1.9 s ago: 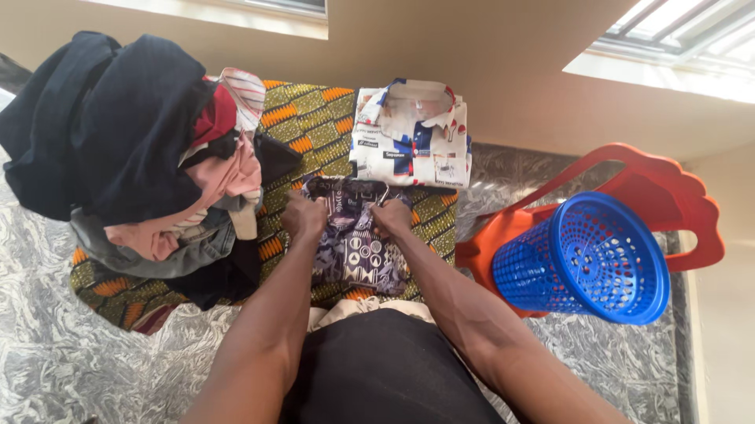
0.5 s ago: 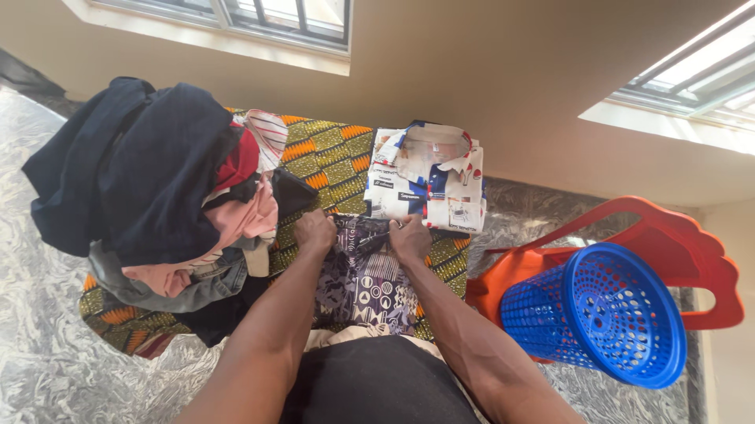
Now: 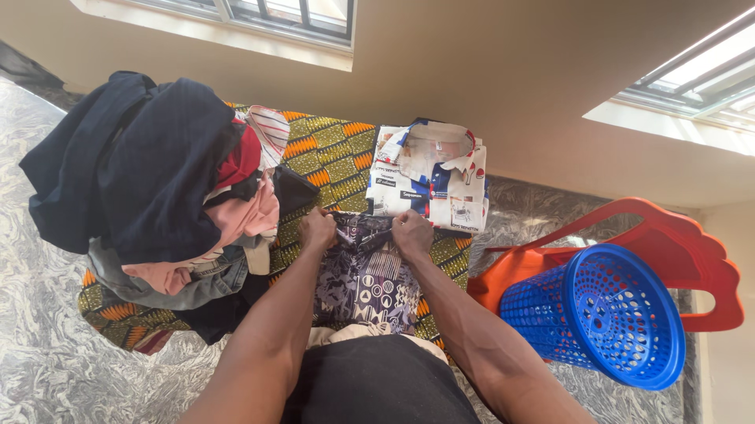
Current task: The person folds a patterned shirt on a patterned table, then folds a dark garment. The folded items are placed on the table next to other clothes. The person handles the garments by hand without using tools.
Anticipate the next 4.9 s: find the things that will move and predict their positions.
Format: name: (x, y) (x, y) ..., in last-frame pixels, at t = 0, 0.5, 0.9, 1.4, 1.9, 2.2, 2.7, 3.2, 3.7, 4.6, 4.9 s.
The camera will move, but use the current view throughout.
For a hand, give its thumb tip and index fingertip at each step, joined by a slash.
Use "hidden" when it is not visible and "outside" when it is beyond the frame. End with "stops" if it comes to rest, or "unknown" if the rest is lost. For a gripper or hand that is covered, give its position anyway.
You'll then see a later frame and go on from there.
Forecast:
purple patterned shirt: (366, 274) (366, 275) (363, 273) (364, 274) (363, 267) (366, 269) (362, 270) (360, 268) (355, 275) (355, 258) (352, 256)
left hand: (330, 216)/(327, 216) (340, 222)/(325, 211) (356, 243)/(348, 236) (360, 244)/(346, 230) (364, 246)/(352, 241) (368, 239)/(357, 230) (358, 244)/(352, 229) (320, 256)/(313, 250) (314, 288)/(299, 294) (316, 288)/(319, 285) (317, 289)/(314, 289)
right hand: (396, 218)/(400, 222) (393, 219)/(397, 219) (373, 233)/(378, 229) (375, 241)/(386, 217) (373, 241)/(376, 229) (375, 234)/(379, 227) (374, 243)/(374, 230) (401, 254)/(404, 251) (392, 293)/(413, 291) (381, 287)/(386, 291) (381, 295)/(384, 296)

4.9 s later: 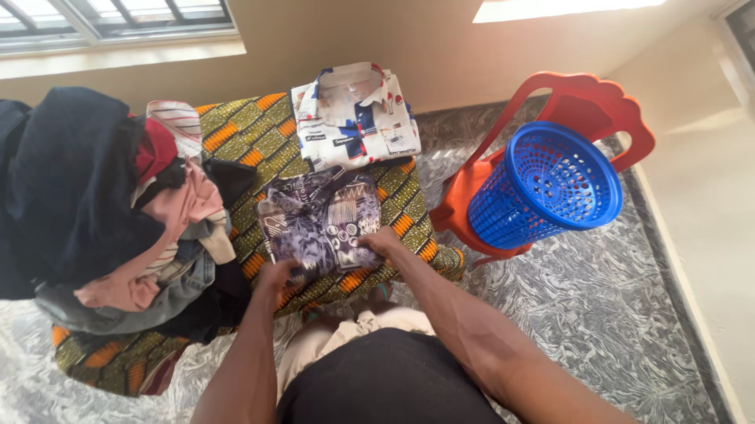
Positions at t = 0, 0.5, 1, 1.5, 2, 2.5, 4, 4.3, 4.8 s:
purple patterned shirt: (321, 220) (339, 218) (339, 218) (339, 218) (339, 218) (339, 218) (339, 218) (335, 218) (325, 219)
left hand: (298, 260)/(296, 263) (285, 229)/(266, 228) (343, 147)/(331, 144) (340, 129)/(324, 124) (347, 122)/(342, 116) (352, 115)/(351, 111) (319, 138)/(311, 138) (289, 202)/(271, 205) (296, 234)/(266, 246)
right hand: (359, 243)/(363, 244) (383, 202)/(396, 206) (371, 149)/(378, 136) (360, 142)/(354, 123) (361, 141)/(358, 121) (357, 128)/(357, 119) (368, 158)/(372, 152) (365, 194)/(374, 181) (362, 205)/(381, 197)

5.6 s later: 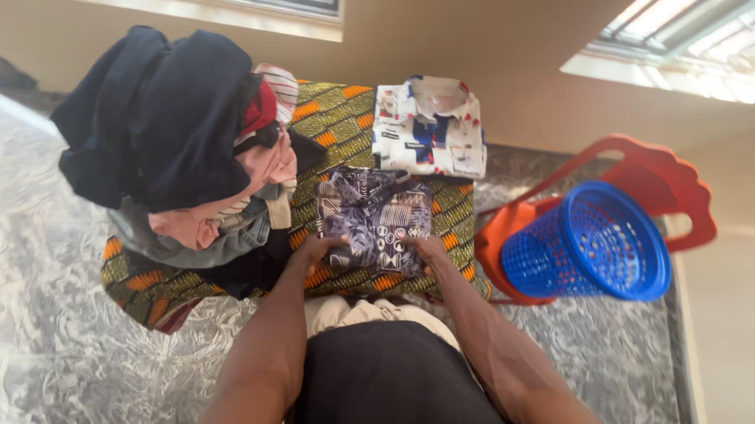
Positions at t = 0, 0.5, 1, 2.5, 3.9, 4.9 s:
purple patterned shirt: (375, 220) (378, 209) (416, 131) (431, 123) (439, 117) (439, 117)
navy garment with cream trim: (156, 120) (156, 120) (156, 120) (156, 120) (156, 120) (177, 113)
left hand: (345, 242)/(339, 242) (338, 220)/(341, 222) (380, 88)/(384, 87) (422, 162)/(421, 142) (287, 115)/(282, 115) (224, 82)/(224, 97)
right hand: (402, 241)/(409, 248) (412, 228)/(408, 232) (469, 124)/(461, 124) (434, 157)/(438, 139) (311, 117)/(314, 110) (239, 78)/(229, 70)

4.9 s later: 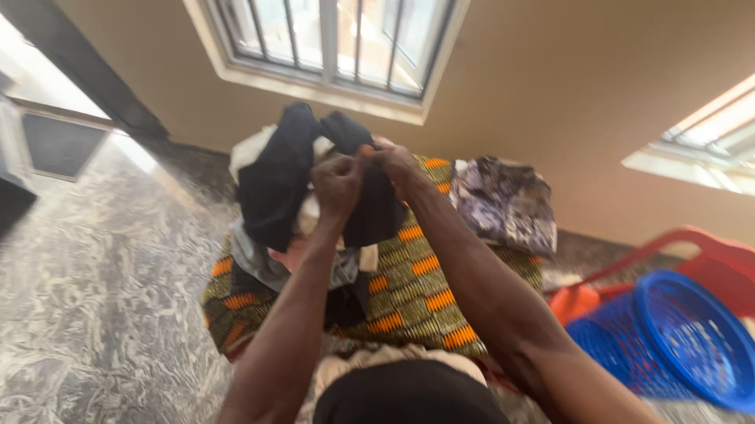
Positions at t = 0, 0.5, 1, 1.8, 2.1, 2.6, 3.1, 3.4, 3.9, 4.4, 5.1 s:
navy garment with cream trim: (316, 171) (332, 189) (328, 182) (342, 222) (382, 281) (439, 339) (479, 386) outside outside outside outside
left hand: (363, 154)/(357, 164) (314, 158)/(303, 150) (395, 253)/(399, 234) (336, 220)/(346, 217) (401, 286)/(411, 285) (423, 350)/(434, 341) (473, 397)/(484, 390) outside (464, 392)/(467, 387) outside/(495, 421) (457, 406)/(460, 404)
right hand: (368, 152)/(360, 145) (371, 165)/(362, 174) (351, 172)/(354, 162) (427, 204)/(408, 214) (423, 279)/(415, 257) (497, 415)/(489, 373) (561, 392)/(590, 400) (530, 420)/(521, 408) outside (487, 412)/(489, 389) outside/(486, 405)

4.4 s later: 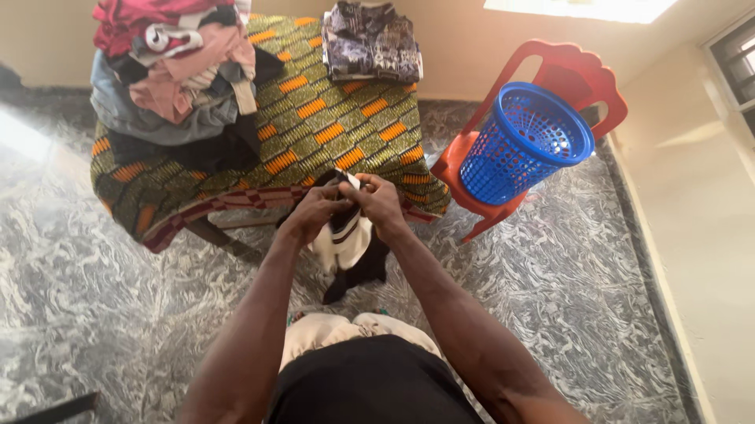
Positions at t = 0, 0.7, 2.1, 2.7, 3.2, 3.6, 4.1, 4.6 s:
navy garment with cream trim: (348, 236) (326, 222) (342, 204) (335, 243) (344, 222) (323, 206) (324, 221) (334, 228)
left hand: (351, 203)/(359, 199) (324, 198)/(329, 198) (354, 211)/(334, 193) (263, 177)/(292, 173) (307, 185)/(314, 191) (290, 181)/(309, 173) (274, 176)/(258, 189) (313, 196)/(308, 206)
right hand: (345, 189)/(352, 182) (344, 192)/(345, 186) (350, 173)/(334, 171) (322, 211)/(319, 217) (316, 184)/(323, 165) (341, 203)/(339, 184) (362, 159)/(360, 172) (350, 168)/(339, 166)

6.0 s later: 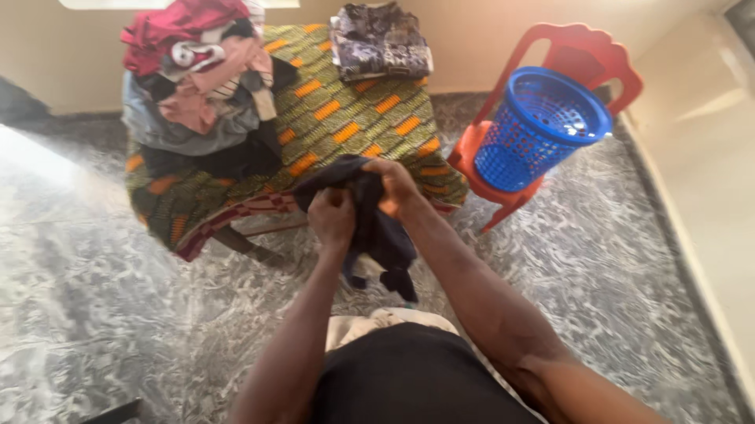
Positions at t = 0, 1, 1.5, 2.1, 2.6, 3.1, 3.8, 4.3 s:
navy garment with cream trim: (366, 218) (354, 203) (350, 220) (368, 206) (362, 191) (368, 199) (359, 189) (356, 192)
left hand: (345, 185)/(339, 188) (347, 168)/(344, 152) (323, 173)/(317, 157) (338, 177)/(343, 179) (337, 160)/(351, 155) (298, 166)/(290, 176) (321, 164)/(326, 154) (326, 156)/(337, 152)
right hand: (362, 166)/(356, 159) (388, 155)/(385, 152) (364, 183)/(357, 192) (362, 161)/(354, 177) (383, 165)/(383, 156) (414, 143)/(396, 146) (409, 174)/(412, 169) (364, 179)/(357, 178)

